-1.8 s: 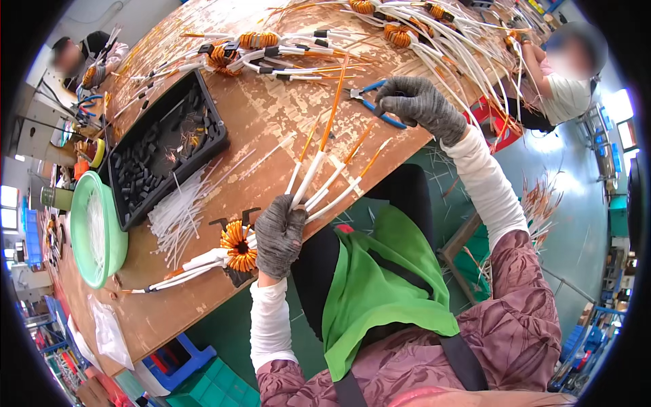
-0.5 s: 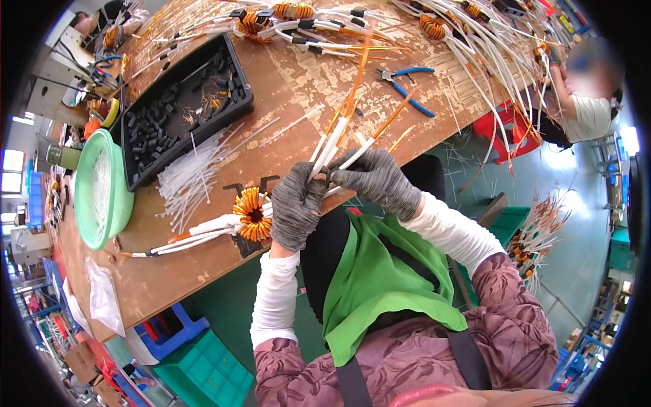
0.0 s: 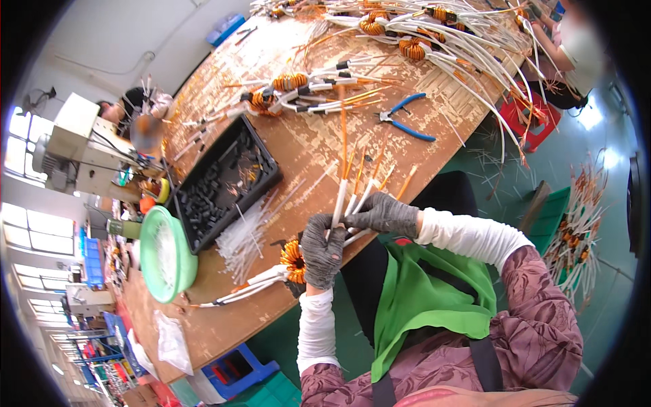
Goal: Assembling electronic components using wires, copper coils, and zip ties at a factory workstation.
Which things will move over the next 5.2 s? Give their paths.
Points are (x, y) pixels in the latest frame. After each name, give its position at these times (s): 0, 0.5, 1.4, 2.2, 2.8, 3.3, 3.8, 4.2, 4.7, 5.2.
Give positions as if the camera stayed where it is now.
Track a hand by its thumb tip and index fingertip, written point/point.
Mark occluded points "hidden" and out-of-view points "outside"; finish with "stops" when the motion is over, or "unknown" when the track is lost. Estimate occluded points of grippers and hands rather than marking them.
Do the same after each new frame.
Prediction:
copper coil with white-sleeved leads: (296, 261) (297, 250) (302, 249) (302, 251) (297, 247) (303, 251) (296, 261) (293, 254) (294, 264) (306, 262)
short black sleeve: hidden (397, 111) (365, 84) (362, 93) (357, 105) (354, 143) (343, 192) (335, 200) (333, 214) (337, 221)
left hand: (340, 226)/(339, 221) (350, 154)/(346, 136) (360, 131)/(354, 109) (360, 129)/(358, 108) (359, 126)/(358, 112) (365, 175)/(353, 147) (349, 209)/(349, 196) (342, 213)/(337, 203) (340, 227)/(334, 218) (390, 223)/(389, 201)
right hand: (348, 221)/(347, 222) (409, 108)/(397, 113) (370, 70)/(365, 87) (367, 84)/(363, 92) (363, 96)/(355, 97) (361, 137)/(350, 136) (343, 190)/(344, 188) (340, 210)/(337, 200) (361, 185)/(359, 179) (450, 175)/(437, 173)

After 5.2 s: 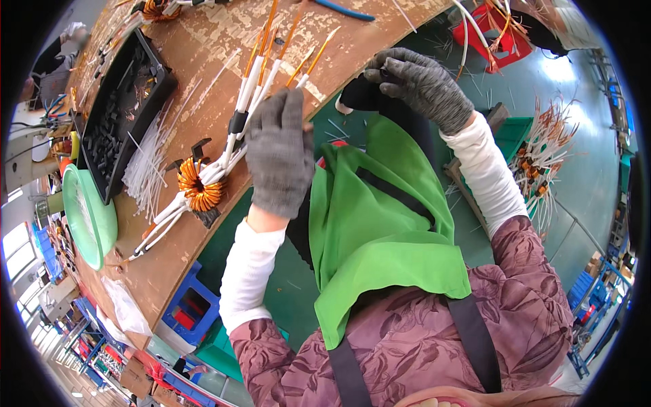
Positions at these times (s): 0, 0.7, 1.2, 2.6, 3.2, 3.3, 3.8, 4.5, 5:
copper coil with white-sleeved leads: (201, 184) (203, 179) (202, 180) (205, 182) (213, 170) (214, 170) (212, 166) (213, 173) (213, 173)
short black sleeve: (237, 122) (238, 126) (239, 125) (252, 117) (254, 92) (259, 96) (261, 97) stops
short black sleeve: hidden (370, 28) (353, 40) (268, 131) (274, 98) (274, 101) (281, 98) (276, 105) (276, 105)
white zip tie: hidden hidden hidden hidden hidden hidden hidden (152, 134) (147, 159)
left hand: (312, 119)/(310, 89) (326, 62)/(333, 47) (331, 65)/(337, 48) (232, 195)/(190, 154) (248, 177)/(200, 143) (245, 176)/(198, 143) (266, 109)/(264, 94) (154, 149)/(145, 151) (133, 165)/(145, 153)
right hand: (400, 61)/(382, 58) (382, 22)/(368, 30) (362, 31)/(354, 40) (279, 125)/(275, 124) (259, 67)/(275, 79) (258, 72)/(270, 86) (290, 64)/(295, 77) (322, 66)/(316, 72) (289, 132)/(288, 137)

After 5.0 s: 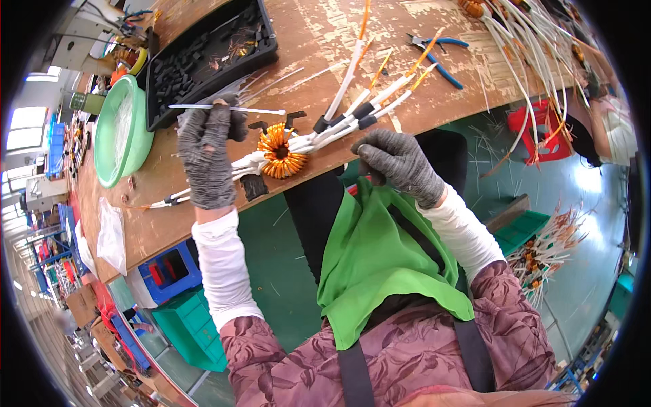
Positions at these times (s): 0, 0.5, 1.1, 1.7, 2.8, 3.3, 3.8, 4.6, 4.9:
white zip tie: (226, 108) (320, 152) (331, 117) (357, 144) (376, 158) (375, 170) stops
white zip tie: hidden hidden hidden hidden hidden hidden (313, 100) (350, 112) (370, 142)
left hand: (224, 105)/(235, 101) (327, 150)/(327, 142) (339, 120)/(342, 114) (349, 137)/(350, 127) (333, 144)/(343, 131) (284, 78)/(281, 77) (287, 96)/(286, 86) (366, 113)/(366, 108) (373, 137)/(379, 128)
right hand: (368, 148)/(362, 152) (369, 123)/(361, 120) (364, 136)/(357, 133) (372, 144)/(359, 153) (396, 216)/(405, 217) (424, 180)/(425, 190) (417, 145)/(402, 147) (387, 127)/(370, 114) (384, 134)/(373, 141)

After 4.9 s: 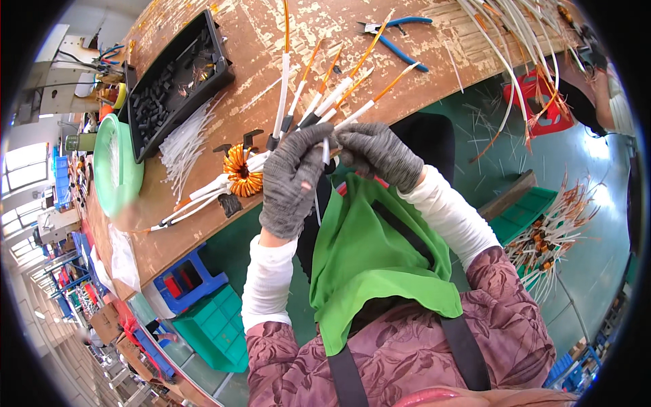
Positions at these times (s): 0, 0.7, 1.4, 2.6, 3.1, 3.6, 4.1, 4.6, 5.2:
copper coil with white-sleeved leads: (244, 170) (245, 171) (241, 173) (217, 187) (217, 187) (232, 175) (237, 172) stops
white zip tie: (327, 149) (339, 149) (341, 175) (352, 159) stops
white zip tie: hidden hidden hidden (290, 124) (240, 188) (259, 133) (271, 127) (265, 116) (308, 144)
left hand: (322, 145)/(328, 135) (333, 149)/(336, 138) (330, 150)/(336, 140) (269, 137)/(265, 125) (253, 184)/(263, 166) (270, 130)/(279, 124) (282, 129)/(290, 122) (278, 121)/(290, 118) (297, 146)/(295, 133)
right hand: (344, 137)/(336, 144) (352, 144)/(339, 153) (352, 204)/(359, 214) (303, 126)/(306, 137) (336, 137)/(332, 152) (329, 119)/(314, 121) (322, 140)/(317, 147) (322, 136)/(314, 137) (325, 142)/(326, 155)

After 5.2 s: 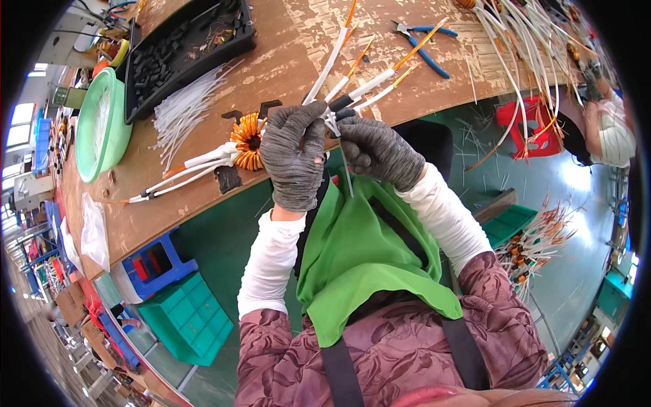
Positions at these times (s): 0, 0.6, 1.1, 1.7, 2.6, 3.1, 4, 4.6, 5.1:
white zip tie: (332, 122) (333, 120) (350, 160) stops
bunch of white zip ties: hidden hidden hidden (166, 134) (139, 108) (102, 111) (136, 128) (92, 146) (132, 110)
left hand: (321, 122)/(324, 107) (335, 147)/(345, 128) (189, 123)/(187, 111) (169, 129)/(167, 122) (138, 111)/(134, 108) (99, 107)/(97, 102) (134, 125)/(131, 124) (85, 145)/(88, 137) (137, 113)/(146, 108)
right hand: (348, 124)/(347, 137) (341, 153)/(334, 149) (463, 188)/(430, 188) (425, 149)/(414, 158) (422, 123)/(411, 134) (417, 105)/(407, 117) (266, 112)/(274, 122) (162, 125)/(188, 148) (148, 126)/(160, 137)

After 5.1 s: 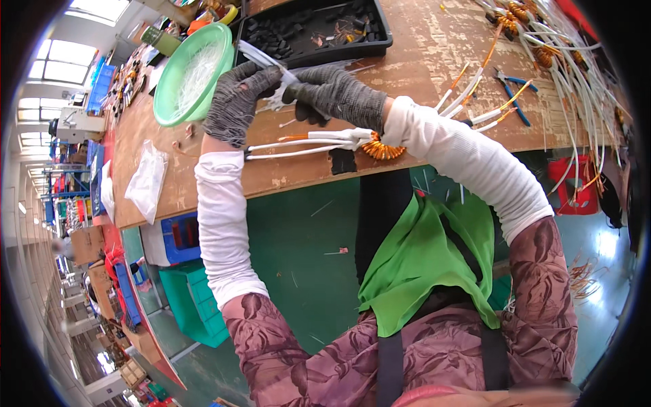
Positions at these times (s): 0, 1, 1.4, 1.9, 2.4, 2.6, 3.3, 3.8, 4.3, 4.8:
bunch of white zip ties: (270, 65) (478, 80) (425, 98) (460, 89) (459, 90) (453, 94) (459, 96) (460, 99) (426, 170) (464, 86)
white zip tie: hidden (367, 99) (357, 127) (360, 123) (407, 92) (412, 94) (433, 118) (437, 124) (435, 142) (446, 154)
left hand: (277, 70)/(281, 71) (354, 92)/(352, 88) (350, 118)/(352, 118) (359, 116)/(359, 114) (405, 78)/(405, 82) (409, 90)/(409, 86) (424, 117)/(425, 107) (437, 129)/(442, 120) (436, 138)/(435, 120) (404, 133)/(400, 112)
right hand: (288, 86)/(290, 103) (472, 92)/(459, 104) (429, 130)/(423, 126) (450, 111)/(443, 114) (458, 123)/(447, 126) (452, 125)/(443, 134) (455, 126)/(448, 137) (457, 127)/(452, 140) (437, 185)/(431, 178) (457, 109)/(451, 112)

